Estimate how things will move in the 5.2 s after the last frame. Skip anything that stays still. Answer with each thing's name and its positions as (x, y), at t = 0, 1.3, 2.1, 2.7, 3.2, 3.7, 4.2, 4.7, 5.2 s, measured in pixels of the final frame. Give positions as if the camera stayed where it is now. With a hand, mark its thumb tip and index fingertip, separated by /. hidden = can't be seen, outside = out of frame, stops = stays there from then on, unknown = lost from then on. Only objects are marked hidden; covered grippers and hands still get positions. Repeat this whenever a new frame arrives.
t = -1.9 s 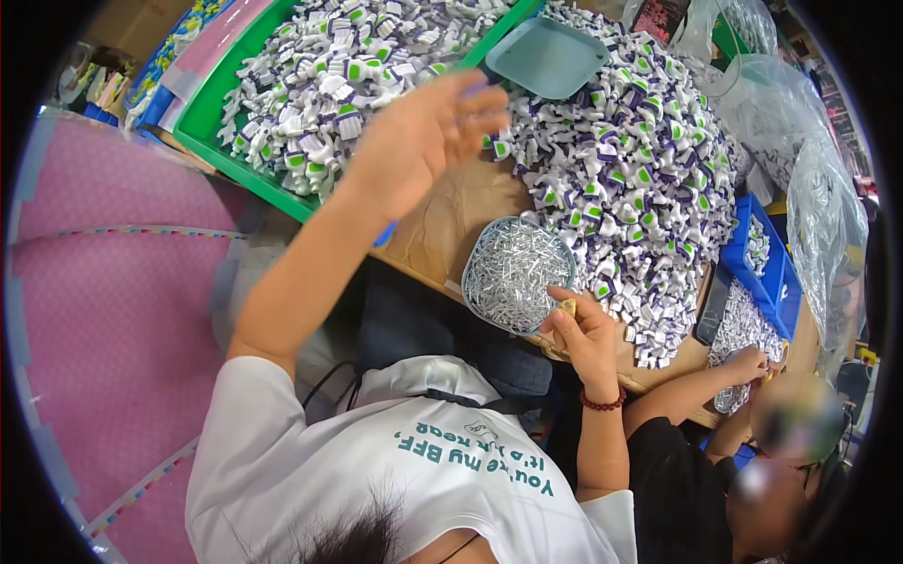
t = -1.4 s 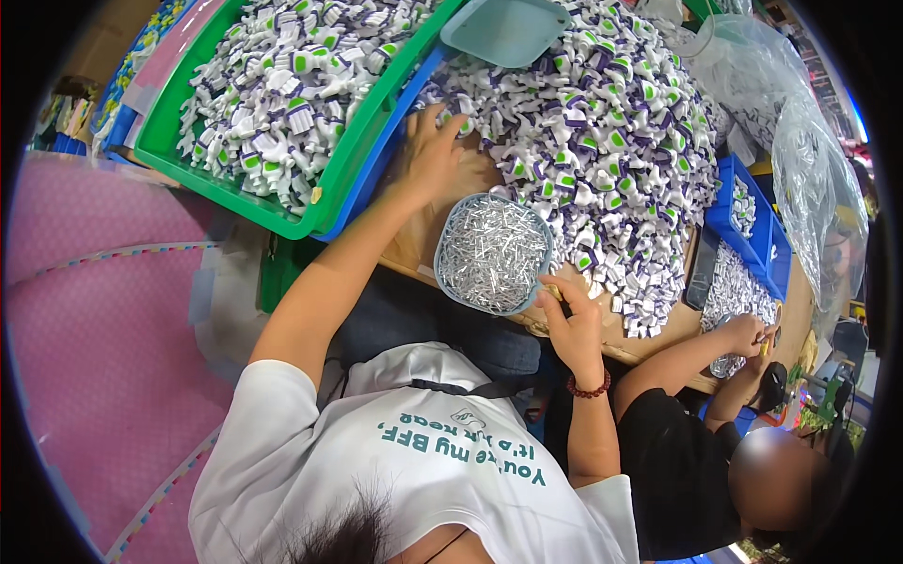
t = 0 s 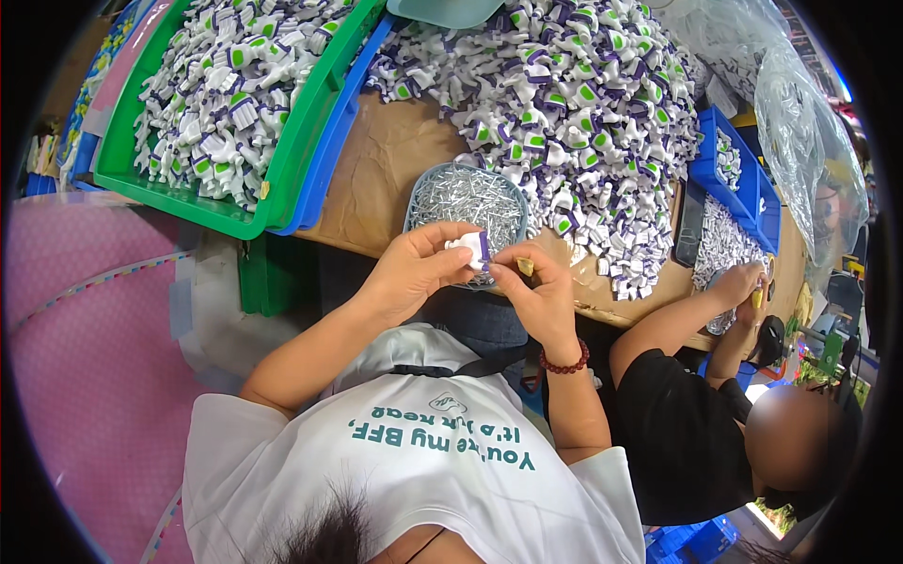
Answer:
small yellow-handled tool: (525, 265) (537, 242) (532, 276) (509, 303) (561, 270) stops
white and purple toy body: (471, 250) (463, 244) (483, 263) (481, 264) (487, 268) stops
white plastic toy leg piece: hidden hidden hidden hidden hidden hidden (563, 260) (525, 255) (516, 260)
left hand: (466, 250)/(477, 233) (460, 244)/(470, 229) (478, 262)/(486, 256) (476, 262)/(482, 256) (484, 268)/(489, 258) stops
right hand: (494, 271)/(496, 264) (540, 253)/(544, 239) (513, 271)/(511, 257) (519, 289)/(505, 269) (555, 272)/(558, 259) (598, 248)/(605, 239) (571, 266)/(571, 257) (526, 263)/(523, 249) (522, 269)/(519, 256)

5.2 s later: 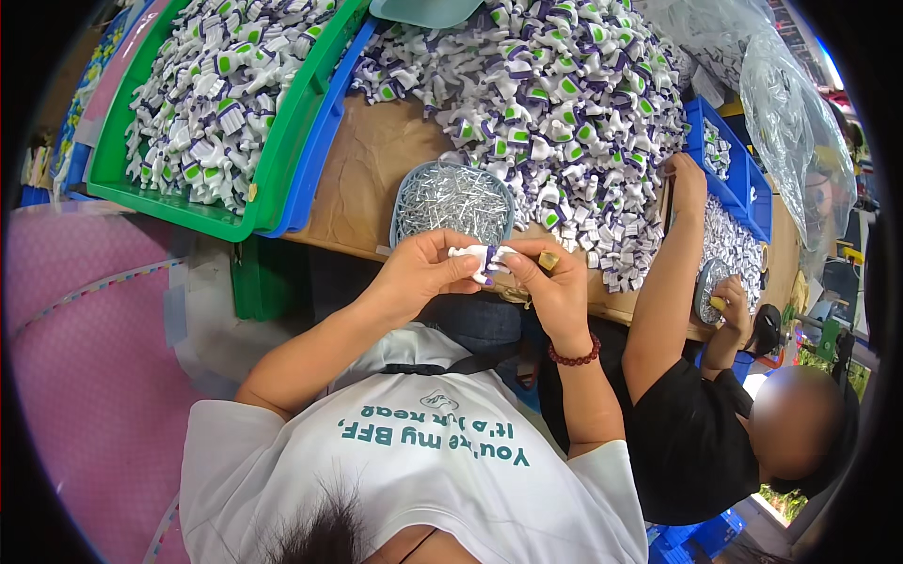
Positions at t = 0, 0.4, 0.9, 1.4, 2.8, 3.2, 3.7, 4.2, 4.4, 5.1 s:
small yellow-handled tool: (547, 261) (539, 266) (517, 264) (480, 293) (504, 252) (492, 250) (490, 246) (510, 236) (525, 239) (538, 252)
white and purple toy body: (476, 259) (476, 260) (468, 265) (455, 262) hidden hidden hidden hidden hidden hidden
white and purple toy body: hidden hidden hidden hidden hidden hidden hidden hidden (388, 118) (467, 219)
left hand: (474, 259)/(480, 254) (478, 266)/(480, 256) (475, 280)/(473, 270) (452, 233)/(467, 273) (329, 65)/(372, 61) (392, 141)/(385, 106) (397, 110)/(391, 90) (394, 110)/(388, 80) (385, 121)/(382, 99) (466, 221)/(471, 208)
right hand: (509, 262)/(505, 250) (506, 269)/(501, 259) (495, 267)/(491, 259) (472, 307)/(473, 246) (490, 264)/(481, 243) (491, 260)/(492, 246) (486, 253)/(490, 247) (494, 244)/(489, 222) (497, 245)/(493, 223) (497, 240)/(495, 232)

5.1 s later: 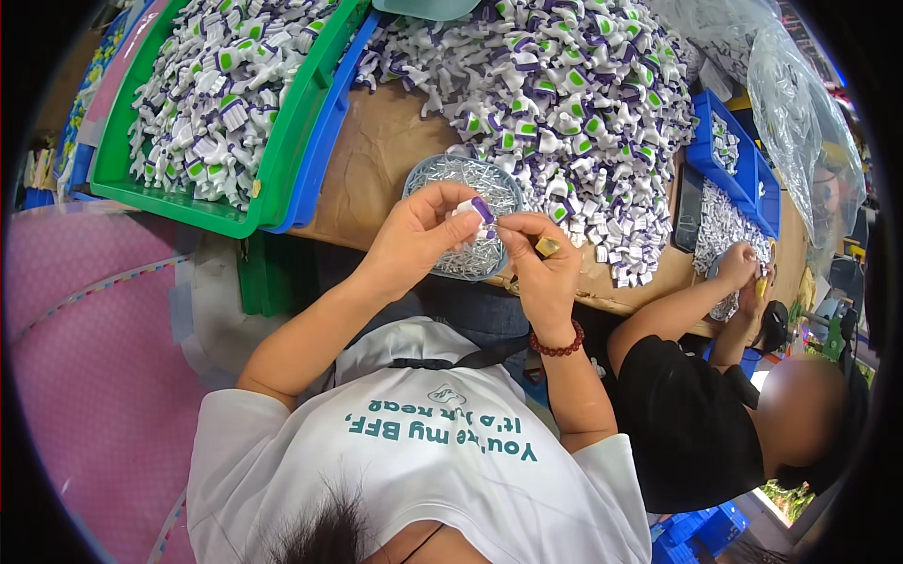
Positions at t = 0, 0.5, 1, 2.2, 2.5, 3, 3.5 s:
small yellow-handled tool: (546, 247) (543, 242) (575, 231) (546, 251) (542, 264) (549, 260) (574, 250)
white and purple toy body: (474, 213) (470, 223) (445, 214) (478, 236) (480, 233) (480, 234) (480, 246)
left hand: (473, 216)/(478, 202) (481, 237)/(484, 214) (455, 220)/(466, 207) (476, 236)/(487, 229) (466, 227)/(480, 227) (476, 236)/(485, 227) (482, 253)/(489, 240)
right hand: (504, 234)/(503, 226) (497, 239)/(502, 230) (555, 230)/(558, 227) (508, 249)/(504, 233) (505, 263)/(499, 254) (516, 248)/(514, 241) (551, 254)/(552, 240)

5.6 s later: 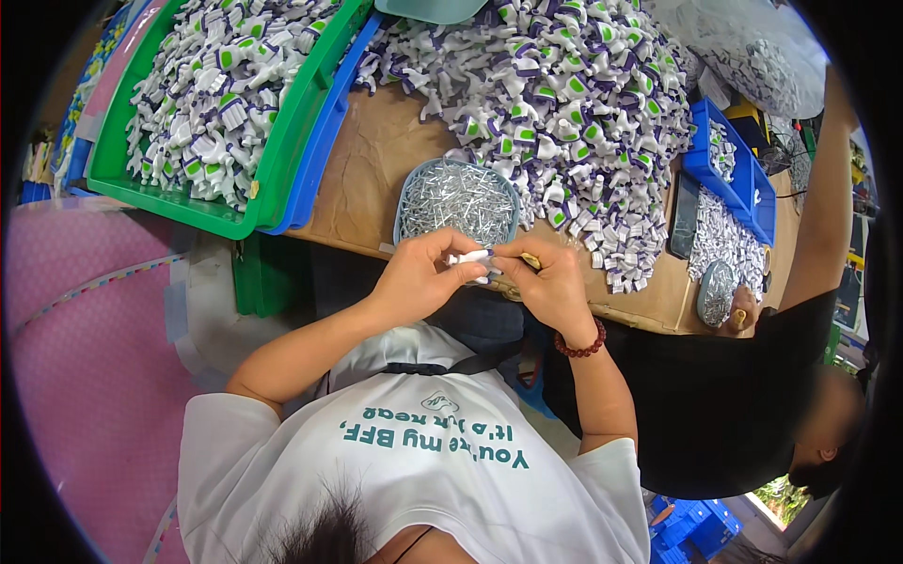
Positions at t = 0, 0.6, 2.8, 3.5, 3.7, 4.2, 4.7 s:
small yellow-handled tool: (531, 259) (482, 280) (507, 246) (518, 250) (520, 248) (588, 238) (533, 229)
white and purple toy body: hidden hidden (442, 200) (465, 231) (466, 234) (443, 211) (451, 227)
left hand: (478, 273)/(477, 261) (467, 233)/(479, 264) (440, 202)/(444, 180) (464, 237)/(471, 221) (465, 240)/(470, 221) (449, 218)/(454, 201) (457, 231)/(460, 219)
right hand: (500, 262)/(499, 254) (477, 297)/(476, 237) (491, 247)/(494, 237) (489, 249)/(489, 241) (489, 247)/(489, 240) (545, 231)/(547, 227) (533, 233)/(537, 224)

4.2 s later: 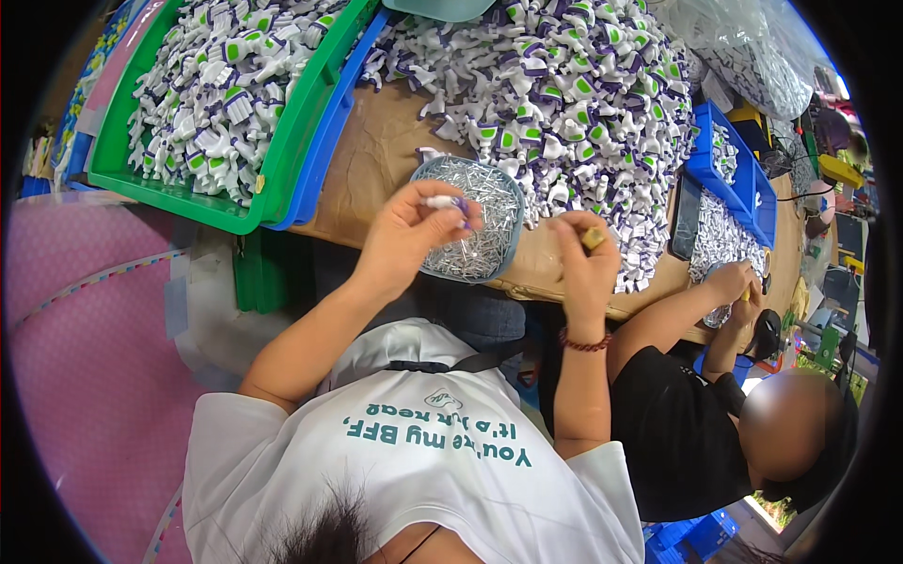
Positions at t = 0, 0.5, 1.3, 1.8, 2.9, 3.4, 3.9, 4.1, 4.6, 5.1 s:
small yellow-handled tool: (593, 238) (537, 228) (544, 251) (521, 279) (573, 248) (563, 245) (550, 257) (545, 257) (505, 267) (485, 286)
white and purple toy body: (450, 209) (458, 225) (482, 241) (481, 244) (490, 242) (486, 244) (481, 254) (481, 255) (472, 245) (478, 272)
left hand: (455, 216)/(461, 199) (463, 229)/(467, 217) (483, 239)/(488, 238) (484, 244)/(487, 239) (489, 239)/(496, 238) (484, 244)/(490, 238) (489, 266)/(486, 251) (486, 271)/(483, 252) (470, 222)/(482, 256) (475, 251)/(478, 291)
right hand: (550, 231)/(553, 227) (537, 233)/(541, 223) (512, 251)/(510, 239) (521, 270)/(507, 252) (536, 243)/(539, 229) (519, 250)/(523, 239) (509, 258)/(510, 250) (507, 259)/(509, 252) (507, 282)/(507, 229) (478, 300)/(478, 243)

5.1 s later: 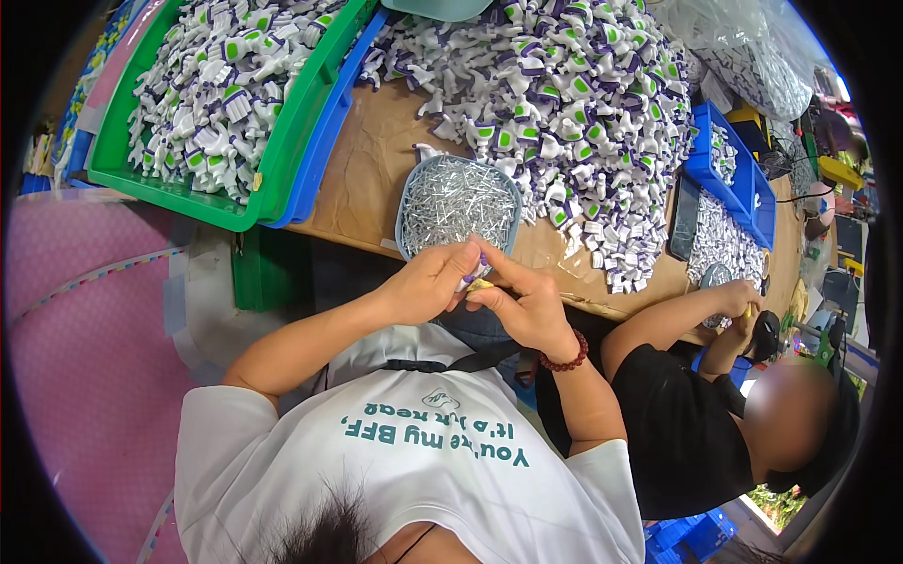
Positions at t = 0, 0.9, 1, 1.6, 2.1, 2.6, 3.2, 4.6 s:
small yellow-handled tool: (481, 285) (521, 235) (524, 237) (498, 231) (533, 232) (541, 247) (537, 249) (564, 238)
white and purple toy body: (427, 151) (427, 151) (427, 151) (409, 119) (447, 206) (471, 224) (472, 227) (486, 237)
left hand: (471, 250)/(474, 290) (408, 109)/(413, 92) (423, 143)/(427, 129) (405, 131)/(413, 112) (460, 222)/(460, 199) (467, 225)/(474, 212) (479, 238)/(480, 220) (486, 239)/(495, 229)
right hand: (473, 298)/(474, 242) (512, 247)/(504, 225) (514, 248)/(509, 229) (502, 240)/(508, 235) (504, 236)/(504, 228) (502, 241)/(503, 234) (496, 243)/(505, 232) (533, 235)/(525, 224)

